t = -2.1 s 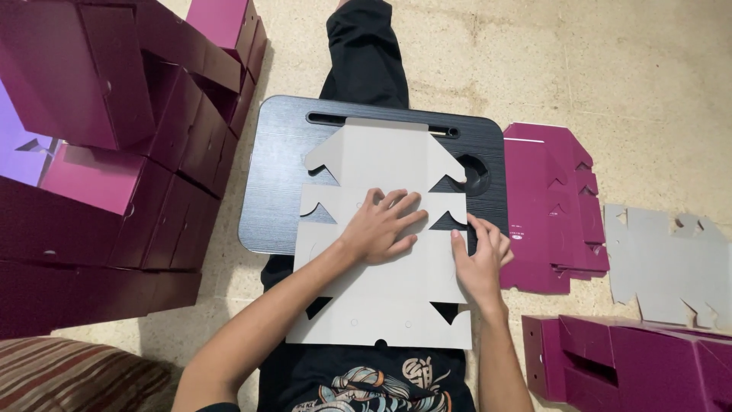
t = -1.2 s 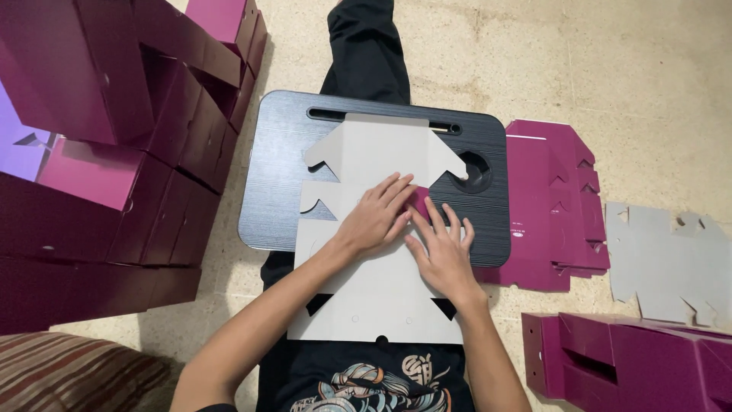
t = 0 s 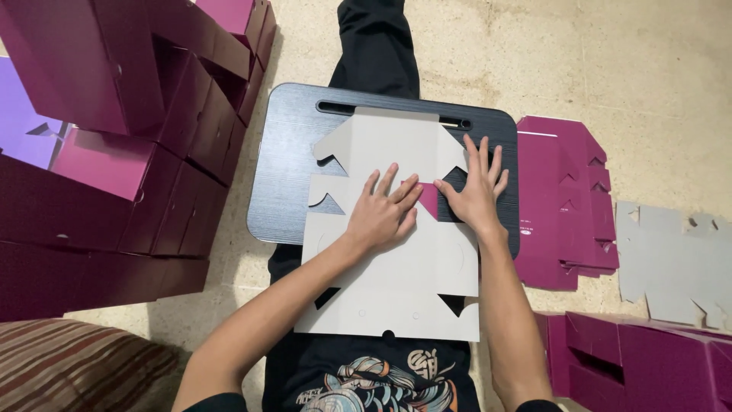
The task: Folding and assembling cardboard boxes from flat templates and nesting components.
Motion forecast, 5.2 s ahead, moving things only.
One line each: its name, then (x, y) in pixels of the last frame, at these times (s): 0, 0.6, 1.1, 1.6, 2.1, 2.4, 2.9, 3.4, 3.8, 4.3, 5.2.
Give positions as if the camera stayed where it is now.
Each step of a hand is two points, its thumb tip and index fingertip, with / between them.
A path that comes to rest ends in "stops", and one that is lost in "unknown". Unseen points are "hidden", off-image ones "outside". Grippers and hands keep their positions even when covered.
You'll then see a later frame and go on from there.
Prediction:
left hand: (415, 210)/(423, 185) (417, 213)/(421, 184) (417, 212)/(421, 184) (417, 212)/(422, 184) (417, 212)/(422, 184) (417, 212)/(422, 184) (412, 210)/(423, 183) (411, 211)/(422, 182) (396, 194)/(406, 174) (331, 203)/(297, 178) (368, 196)/(375, 190)
right hand: (437, 184)/(464, 140) (435, 213)/(459, 158) (434, 218)/(460, 161) (437, 184)/(473, 148) (432, 210)/(467, 159) (431, 218)/(466, 160) (435, 187)/(479, 144) (431, 215)/(471, 161) (391, 261)/(387, 242) (384, 211)/(396, 177) (377, 199)/(379, 181)

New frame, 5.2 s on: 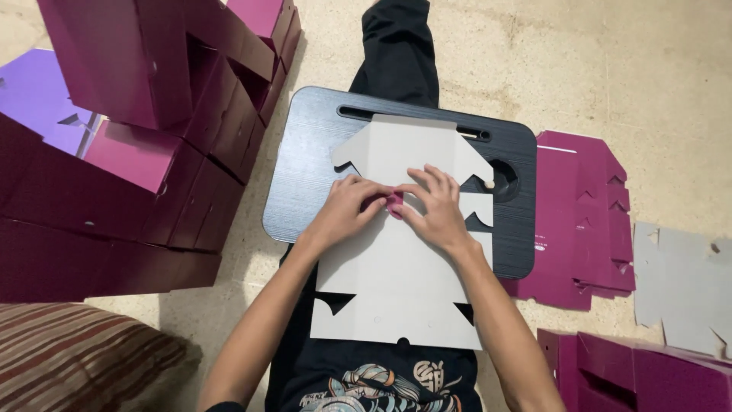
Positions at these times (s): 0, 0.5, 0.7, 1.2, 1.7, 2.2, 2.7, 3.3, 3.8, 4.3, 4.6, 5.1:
flat cardboard box template, grey inside and magenta outside: (408, 227) (408, 224) (404, 224) (405, 224) (406, 226) (406, 226) (407, 227) (407, 226) (407, 226) (406, 227) (406, 223) (410, 197)
left hand: (384, 201)/(391, 195) (365, 194)/(374, 188) (364, 195)/(373, 187) (367, 199)/(370, 191) (367, 211)/(369, 195) (369, 211)/(367, 196) (368, 215)/(368, 195) (370, 204)/(368, 194) (366, 216)/(368, 194) (366, 215)/(368, 196) (391, 224)/(410, 193) (372, 210)/(357, 181)
right hand: (393, 205)/(395, 186) (390, 205)/(393, 190) (389, 205)/(393, 190) (391, 208)/(394, 191) (392, 210)/(395, 191) (392, 209)/(395, 190) (392, 209)/(396, 192) (393, 209)/(395, 191) (393, 209)/(395, 191) (417, 193)/(401, 181) (416, 193)/(401, 179) (422, 168)/(403, 156)

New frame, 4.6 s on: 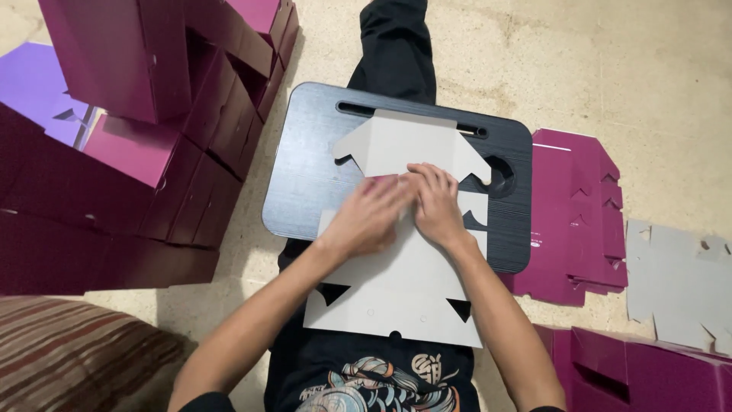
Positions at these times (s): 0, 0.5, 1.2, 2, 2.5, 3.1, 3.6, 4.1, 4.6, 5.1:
flat cardboard box template, grey inside and magenta outside: (405, 222) (409, 196) (403, 187) (404, 178) stops
left hand: (390, 223)/(408, 192) (371, 209)/(356, 180) (368, 216)/(350, 176) (444, 247)/(445, 218) (444, 248)/(446, 226) (420, 219)/(426, 195) (432, 230)/(431, 202) (435, 228)/(437, 199) stops
right hand: (414, 192)/(400, 178) (420, 167)/(401, 155) (422, 243)/(437, 216) (461, 245)/(486, 226) (465, 244)/(485, 221) (429, 246)/(421, 219) (442, 240)/(432, 222) (455, 183)/(480, 160) (449, 190)/(485, 156) (444, 238)/(475, 194)

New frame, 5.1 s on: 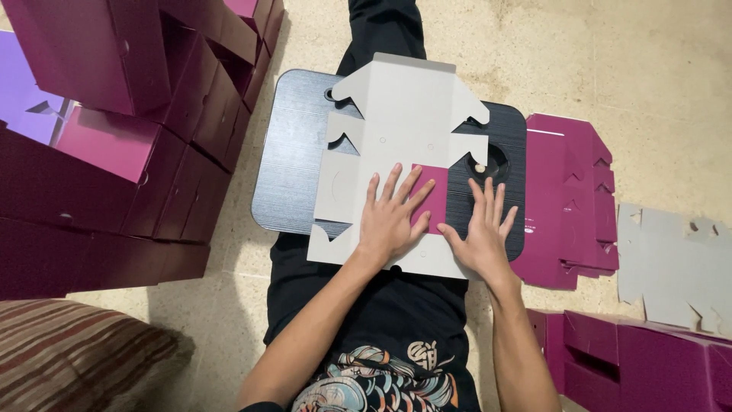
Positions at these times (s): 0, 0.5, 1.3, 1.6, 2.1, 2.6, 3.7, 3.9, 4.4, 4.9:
left hand: (428, 215)/(434, 182) (430, 217)/(435, 186) (430, 217)/(434, 185) (429, 217)/(435, 185) (425, 214)/(432, 185) (424, 215)/(432, 186) (344, 216)/(310, 188) (343, 217)/(314, 190) (371, 214)/(383, 195) (375, 213)/(384, 187)
right hand: (439, 227)/(471, 181) (451, 172)/(480, 140) (441, 229)/(475, 182) (443, 233)/(478, 188) (435, 184)/(474, 152) (431, 225)/(472, 179) (387, 207)/(401, 181) (387, 214)/(407, 182) (390, 211)/(402, 181) (382, 219)/(391, 183)

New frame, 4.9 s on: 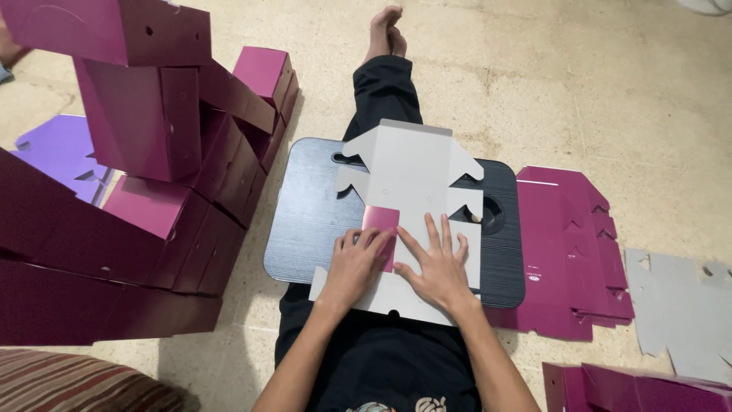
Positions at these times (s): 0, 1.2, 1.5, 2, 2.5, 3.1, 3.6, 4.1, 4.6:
left hand: (384, 257)/(392, 232) (376, 264)/(376, 219) (375, 267)/(378, 220) (369, 245)/(377, 212) (366, 256)/(379, 211) (371, 243)/(377, 213) (372, 265)/(376, 211) (372, 272)/(376, 211) (395, 259)/(396, 231)

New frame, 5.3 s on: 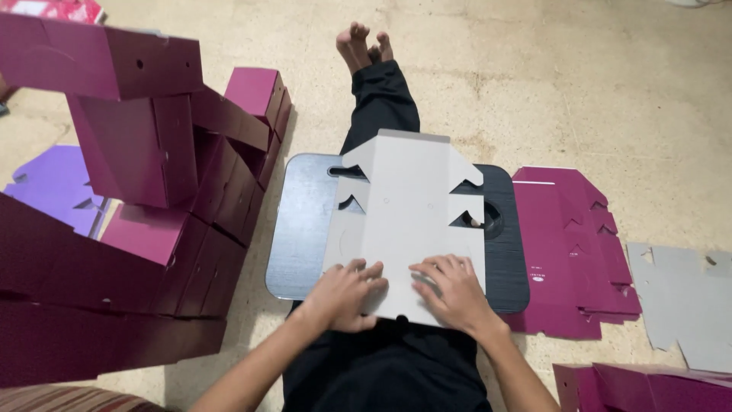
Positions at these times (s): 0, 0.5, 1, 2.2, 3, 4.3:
left hand: (367, 316)/(379, 279) (380, 270)/(385, 255) (382, 269)/(388, 249) (374, 285)/(385, 260) stops
right hand: (412, 288)/(410, 269) (436, 277)/(433, 258) (425, 272)/(419, 241) (401, 289)/(432, 220) (376, 286)/(378, 220) (441, 284)/(464, 226)

